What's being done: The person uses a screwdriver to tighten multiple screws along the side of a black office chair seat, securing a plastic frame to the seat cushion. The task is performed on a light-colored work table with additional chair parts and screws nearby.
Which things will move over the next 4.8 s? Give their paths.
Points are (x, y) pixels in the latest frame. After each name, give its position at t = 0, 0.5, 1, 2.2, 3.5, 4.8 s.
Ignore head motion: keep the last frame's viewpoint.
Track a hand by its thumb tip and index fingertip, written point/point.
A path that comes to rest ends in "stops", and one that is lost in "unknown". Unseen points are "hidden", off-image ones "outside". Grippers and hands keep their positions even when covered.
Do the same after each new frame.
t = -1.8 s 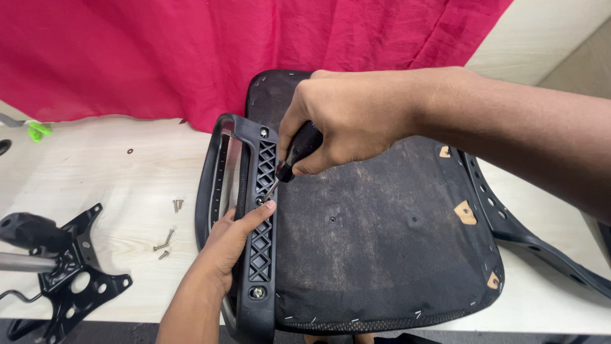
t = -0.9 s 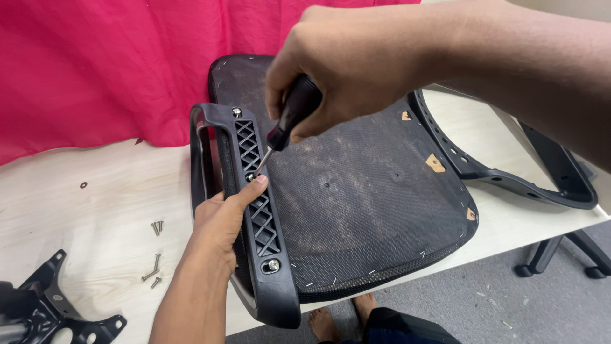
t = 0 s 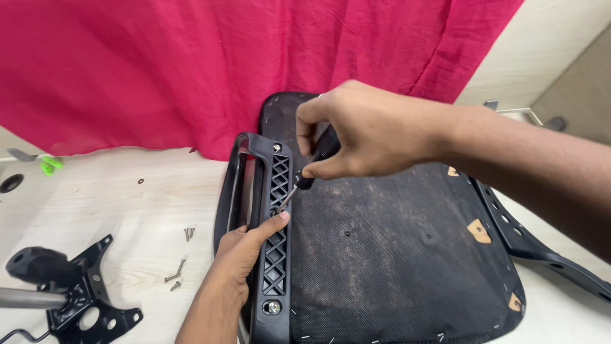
black-handled screwdriver: (313, 166) (302, 149) (290, 139) (321, 150) (318, 155) (313, 159)
silver screw: (276, 212) (283, 207) (290, 203) (295, 207) (298, 203) (297, 209)
left hand: (284, 218)/(280, 230) (283, 216)/(284, 232) (289, 219)/(280, 243) (288, 221)/(282, 236) (291, 220)/(284, 230) (289, 221)/(281, 236)
right hand: (309, 177)/(313, 157) (289, 154)/(281, 121) (270, 154)/(272, 88) (325, 139)/(316, 97) (313, 166)/(305, 118) (305, 168)/(300, 129)

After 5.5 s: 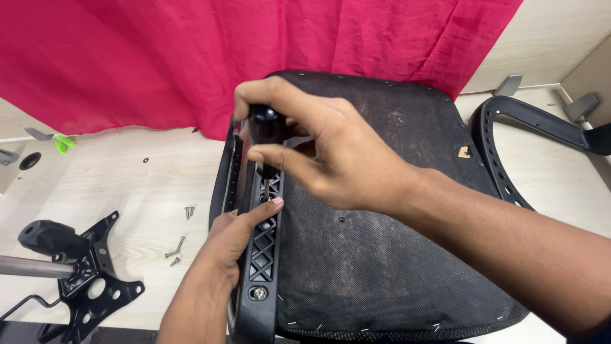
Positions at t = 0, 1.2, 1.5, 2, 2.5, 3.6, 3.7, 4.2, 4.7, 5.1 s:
black-handled screwdriver: (267, 143) (307, 175) (304, 177) (307, 176) (303, 177) (282, 186) (282, 185) (286, 173) (301, 161) (290, 155)
right hand: (255, 160)/(236, 103) (332, 190)/(312, 156) (316, 188)/(325, 160) (311, 186)/(336, 173) (304, 186)/(324, 187) (306, 158)/(316, 148) (306, 155)/(315, 147) (292, 149)/(314, 137) (319, 162)/(350, 158) (296, 154)/(298, 142)

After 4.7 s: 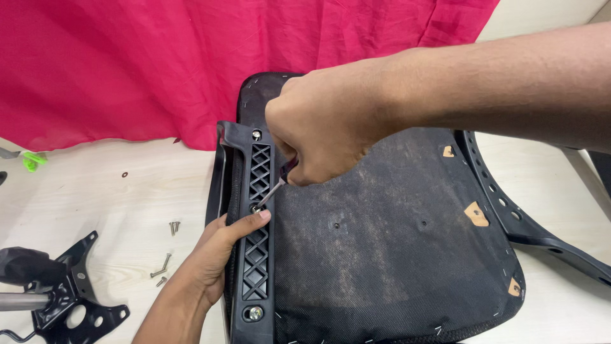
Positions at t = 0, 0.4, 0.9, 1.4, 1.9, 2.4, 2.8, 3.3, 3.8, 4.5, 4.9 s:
black-handled screwdriver: (289, 168) (277, 163) (281, 139) (285, 148) (284, 144) (286, 147) (280, 154) (285, 157) (286, 153) (285, 174) (284, 170)
right hand: (308, 168)/(339, 162) (283, 161)/(285, 149) (285, 152)/(281, 131) (288, 141)/(286, 109) (274, 146)/(270, 113) (292, 162)/(284, 128) (292, 161)/(272, 130) (291, 167)/(282, 140) (291, 163)/(297, 145) (294, 178)/(304, 172) (288, 181)/(301, 177)

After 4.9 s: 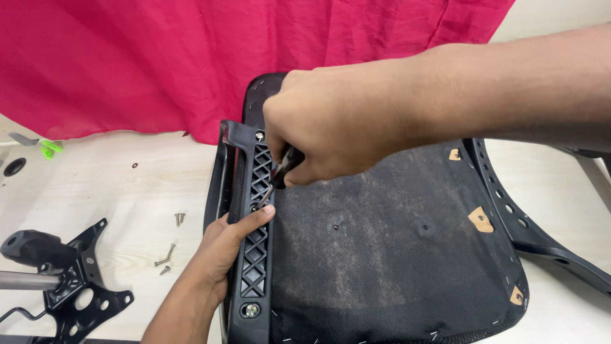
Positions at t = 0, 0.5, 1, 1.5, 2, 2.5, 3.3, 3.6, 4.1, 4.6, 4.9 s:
black-handled screwdriver: (286, 165) (269, 192) (277, 191) (303, 171) (302, 156) (297, 162) (283, 137) (290, 138) (297, 137) (296, 145) (291, 143)
left hand: (270, 210)/(268, 218) (269, 207)/(266, 217) (269, 209)/(266, 219) (264, 216)/(271, 232) (265, 216)/(267, 229) (263, 210)/(268, 233) (271, 212)/(268, 230) (272, 212)/(269, 230) (270, 213)/(268, 236) (270, 212)/(266, 231) (270, 212)/(266, 228)
right hand: (290, 176)/(303, 172) (303, 168)/(315, 158) (291, 179)/(313, 173) (322, 176)/(321, 167) (314, 166)/(310, 147) (332, 161)/(311, 148) (255, 131)/(269, 112) (280, 141)/(285, 112) (315, 138)/(303, 105) (302, 169)/(291, 140) (279, 157)/(297, 128)

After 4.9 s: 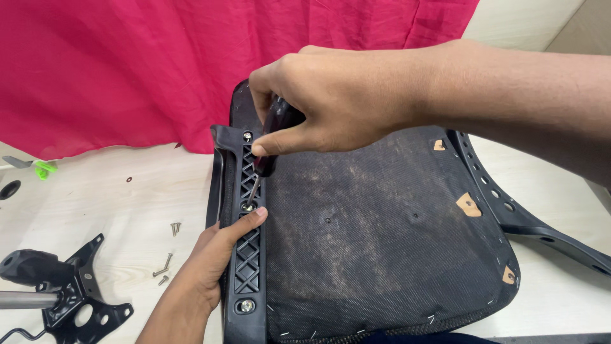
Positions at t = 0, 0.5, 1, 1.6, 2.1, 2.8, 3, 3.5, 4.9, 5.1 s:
black-handled screwdriver: (272, 141) (278, 139) (264, 136) (259, 135) (270, 139) (283, 150) (281, 153) (286, 152) (256, 155) (263, 157)
left hand: (261, 213)/(260, 229) (262, 214)/(261, 231) (262, 214)/(261, 227) (263, 210)/(260, 226) (262, 214)/(262, 229) (209, 196)/(258, 225) (223, 177)/(263, 204) (256, 180)/(263, 203) (251, 185)/(265, 195) (251, 185)/(264, 196)
right hand: (261, 156)/(278, 127) (279, 139)/(275, 115) (256, 131)/(257, 103) (258, 135)/(255, 113) (270, 138)/(279, 122) (291, 165)/(285, 140) (281, 173)/(278, 146) (283, 176)/(287, 146) (241, 145)/(251, 133) (229, 137)/(263, 136)

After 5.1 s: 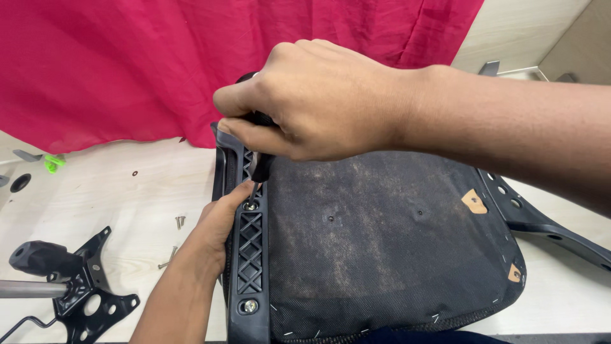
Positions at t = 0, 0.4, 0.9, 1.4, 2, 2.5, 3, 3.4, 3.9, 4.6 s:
black-handled screwdriver: (264, 153) (269, 148) (276, 167) (279, 170) (283, 159) (277, 176) (269, 188) (272, 182) (278, 164) (304, 101)
left hand: (251, 182)/(265, 193) (256, 181)/(264, 200) (254, 183)/(263, 200) (255, 180)/(264, 202) (256, 180)/(264, 200) (258, 180)/(265, 200) (258, 179)/(263, 203) (257, 180)/(260, 205) (256, 183)/(262, 207) (246, 165)/(220, 148)
right hand: (229, 133)/(263, 131) (250, 130)/(281, 115) (295, 186)/(291, 158) (289, 180)/(305, 166) (284, 183)/(289, 161) (290, 184)/(296, 154) (287, 170)/(307, 160) (285, 178)/(312, 163) (279, 173)/(293, 169) (309, 108)/(318, 97)

